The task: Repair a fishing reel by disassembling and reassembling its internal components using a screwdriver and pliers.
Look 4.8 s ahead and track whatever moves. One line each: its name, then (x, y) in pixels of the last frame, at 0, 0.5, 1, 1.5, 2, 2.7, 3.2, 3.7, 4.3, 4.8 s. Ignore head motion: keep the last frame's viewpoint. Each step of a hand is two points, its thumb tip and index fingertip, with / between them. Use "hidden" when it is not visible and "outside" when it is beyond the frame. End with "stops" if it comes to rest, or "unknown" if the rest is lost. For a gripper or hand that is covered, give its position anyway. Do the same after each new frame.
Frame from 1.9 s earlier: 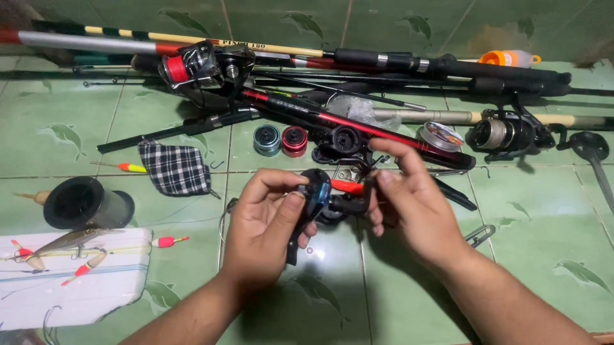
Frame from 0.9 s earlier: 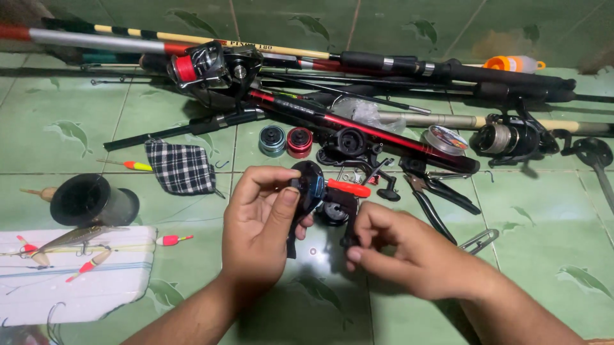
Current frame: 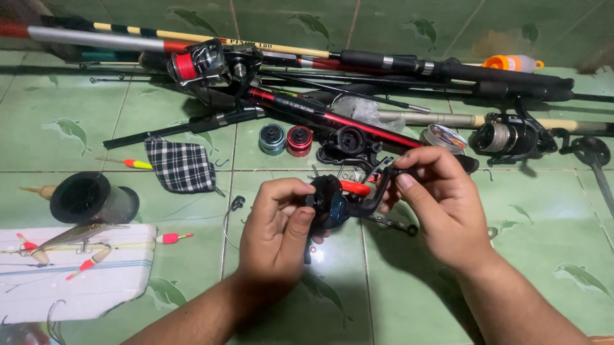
black fishing reel body: (326, 201) (297, 182) (329, 208) (320, 202) (308, 185) (298, 181) (303, 178) (303, 176) (302, 176) (293, 175)
black reel crank handle: (378, 192) (352, 204) (377, 203) (362, 215) (376, 206) (353, 212) (356, 210) (356, 209) (356, 209) (371, 182)
metallic blue reel trim cover: (337, 208) (306, 184) (342, 216) (332, 207) (319, 186) (307, 178) (310, 174) (311, 174) (306, 171) (296, 172)
small black handle screw cap: (311, 200) (283, 182) (317, 209) (306, 196) (295, 183) (285, 177) (289, 173) (290, 173) (287, 171) (277, 171)
left hand: (311, 215)/(308, 191) (287, 195)/(281, 173) (316, 225)/(315, 202) (307, 217)/(302, 193) (296, 196)/(295, 175) (284, 190)/(286, 171) (287, 183)/(290, 167) (288, 184)/(290, 166) (288, 181)/(289, 168) (278, 180)/(278, 166)
right hand: (403, 183)/(401, 166) (367, 231)/(362, 199) (396, 174)/(375, 171) (362, 233)/(350, 229) (410, 231)/(406, 210) (369, 261)/(369, 243) (377, 263)/(376, 243) (375, 261)/(376, 244) (374, 264)/(381, 250) (388, 192)/(392, 179)

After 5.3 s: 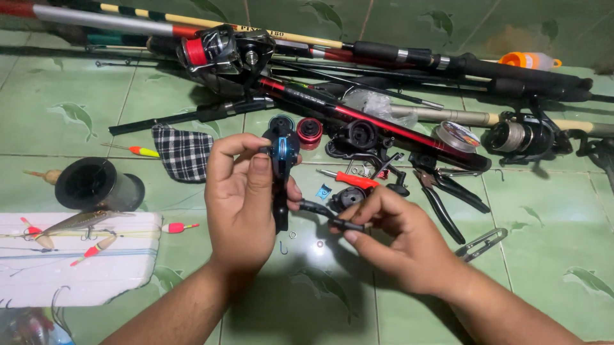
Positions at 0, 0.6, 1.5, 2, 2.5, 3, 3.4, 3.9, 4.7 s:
black fishing reel body: (282, 155) (275, 145) (358, 200) (365, 192) (384, 166) (388, 177) (380, 189) (352, 210) (347, 230)
black reel crank handle: (329, 215) (313, 208) hidden hidden (322, 220) (322, 220) (322, 220) hidden hidden
metallic blue reel trim cover: (283, 149) (279, 140) (374, 209) (380, 193) (401, 166) hidden hidden hidden (376, 242)
small black handle screw cap: (264, 150) (257, 145) hidden hidden hidden (294, 210) (294, 210) hidden hidden
left hand: (267, 160)/(264, 142) (264, 154)/(257, 137) (344, 219)/(347, 199) (350, 224)/(351, 205) (316, 208)/(313, 198) (305, 202)/(318, 170) (317, 230)/(333, 173) (346, 235)/(349, 206) (359, 257)/(365, 218)
right hand: (353, 241)/(361, 229) (327, 243)/(329, 230) (353, 234)/(370, 176) (370, 216)/(383, 193) (390, 188)/(405, 172) (393, 200)/(402, 179) (388, 214)/(395, 194) (376, 228)/(367, 201) (364, 252)/(379, 230)

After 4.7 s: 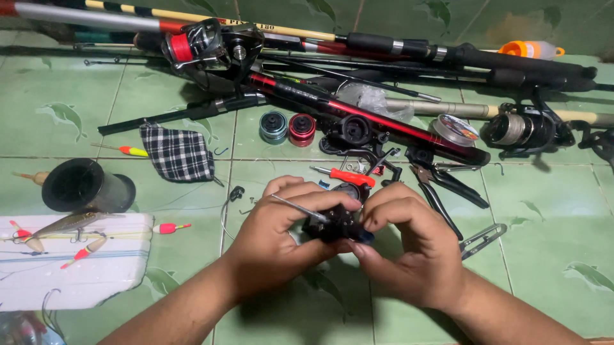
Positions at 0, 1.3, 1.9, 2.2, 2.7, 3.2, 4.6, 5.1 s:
black fishing reel body: (338, 225) (347, 241) (344, 216) (340, 210) (341, 212) (332, 202) (304, 184) (289, 175)
metallic blue reel trim cover: (367, 237) hidden (371, 223) (370, 219) (370, 226) (372, 213) (379, 225) (341, 204)
left hand: (349, 252)/(355, 213) (357, 254)/(359, 221) (349, 238)/(352, 198) (346, 235)/(348, 192) (348, 237)/(348, 193) (336, 228)/(337, 181) (302, 192)/(323, 166) (281, 180)/(309, 157)
right hand: (356, 247)/(370, 225) (365, 255)/(376, 244) (361, 237)/(390, 216) (364, 240)/(386, 210) (363, 245)/(387, 218) (380, 234)/(389, 203) (398, 215)/(387, 200) (349, 224)/(342, 202)

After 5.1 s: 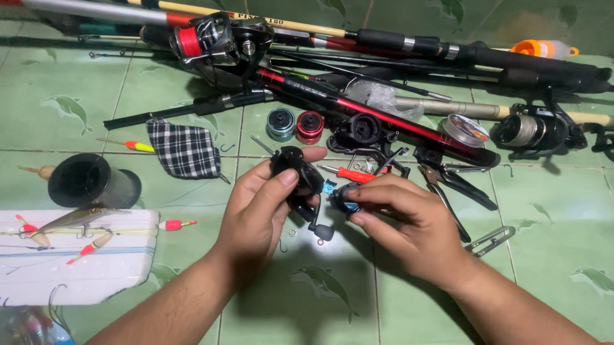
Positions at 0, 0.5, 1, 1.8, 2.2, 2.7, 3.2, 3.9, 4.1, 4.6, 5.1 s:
black fishing reel body: (298, 172) (290, 168) (285, 166) (289, 168) (292, 168) (291, 168) (215, 131) (234, 135) (230, 135) (203, 116) (226, 119)
metallic blue reel trim cover: (349, 202) (324, 231) (315, 249) (311, 261) stops
black round reel rotor: (346, 193) (346, 193) (346, 193) (346, 193) (360, 202) (360, 205) (367, 193) (362, 202) (361, 197) (342, 194) (278, 171)
left hand: (290, 176)/(319, 154) (282, 169)/(313, 151) (276, 168)/(305, 149) (280, 170)/(311, 152) (281, 171)/(314, 149) (279, 171)/(311, 151) (192, 136)/(242, 110) (210, 140)/(260, 116) (206, 139)/(254, 113) (180, 120)/(218, 94) (210, 124)/(237, 98)
right hand: (357, 222)/(351, 199) (330, 242)/(334, 221) (322, 266)/(323, 251) (357, 228)/(358, 223) (379, 217)/(367, 188) (369, 222)/(360, 188) (386, 211)/(370, 191) (380, 219)/(368, 192) (377, 214)/(367, 189) (358, 212)/(354, 178) (293, 184)/(286, 152)

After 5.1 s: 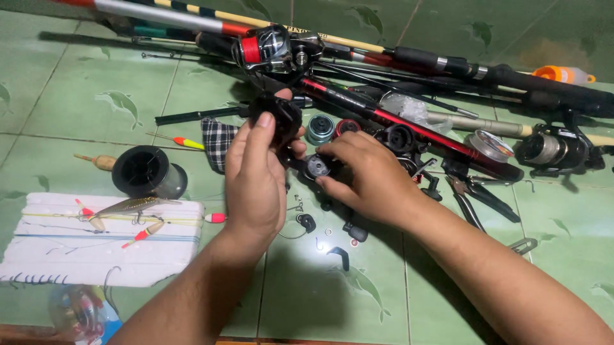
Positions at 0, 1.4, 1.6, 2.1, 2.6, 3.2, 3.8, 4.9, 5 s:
black fishing reel body: (276, 117) (304, 130) (306, 131) (291, 122) (285, 122) (293, 123) (322, 132) (359, 151) (364, 154)
orange-handled screwdriver: (401, 178) (401, 178) (401, 178) (401, 178) (401, 178) (401, 178) (392, 180) (435, 185) (437, 187)
left hand: (264, 121)/(286, 98) (300, 135)/(315, 112) (301, 136)/(316, 114) (284, 127)/(299, 104) (278, 126)/(294, 104) (286, 127)/(304, 109) (315, 140)/(325, 118) (345, 174)/(348, 135) (350, 177)/(351, 141)
right hand: (327, 182)/(322, 151) (376, 200)/(375, 181) (378, 204)/(374, 186) (406, 171)/(414, 150) (406, 166)/(411, 147) (408, 157)/(410, 146) (393, 190)/(394, 178) (425, 204)/(422, 183) (427, 204)/(427, 184)

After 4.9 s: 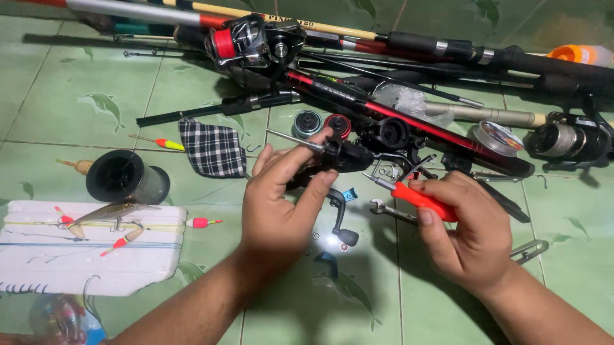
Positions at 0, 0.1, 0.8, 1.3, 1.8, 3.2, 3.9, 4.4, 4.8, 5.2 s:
black fishing reel body: (345, 155) (350, 158) (350, 146) (356, 158) (395, 228) (356, 183) (364, 188) (355, 184) stops
orange-handled screwdriver: (417, 198) (420, 200) (426, 194) (439, 176) (428, 195) (417, 200) (425, 210) (429, 212) (413, 202) (429, 202)
left hand: (331, 181)/(332, 139) (337, 184)/(335, 145) (331, 188)/(323, 147) (336, 192)/(333, 143) (366, 235)/(384, 218) (355, 213)/(362, 171) (347, 213)/(363, 165) (355, 215)/(366, 177) (354, 211)/(364, 163) (361, 209)/(364, 174)
right hand: (421, 210)/(418, 187) (423, 210)/(423, 189) (428, 205)/(429, 181) (447, 192)/(451, 169) (441, 198)/(395, 204) (412, 218)/(409, 194) (409, 219)/(411, 198) (411, 220)/(411, 202) (403, 205)/(390, 211) (428, 207)/(444, 183)

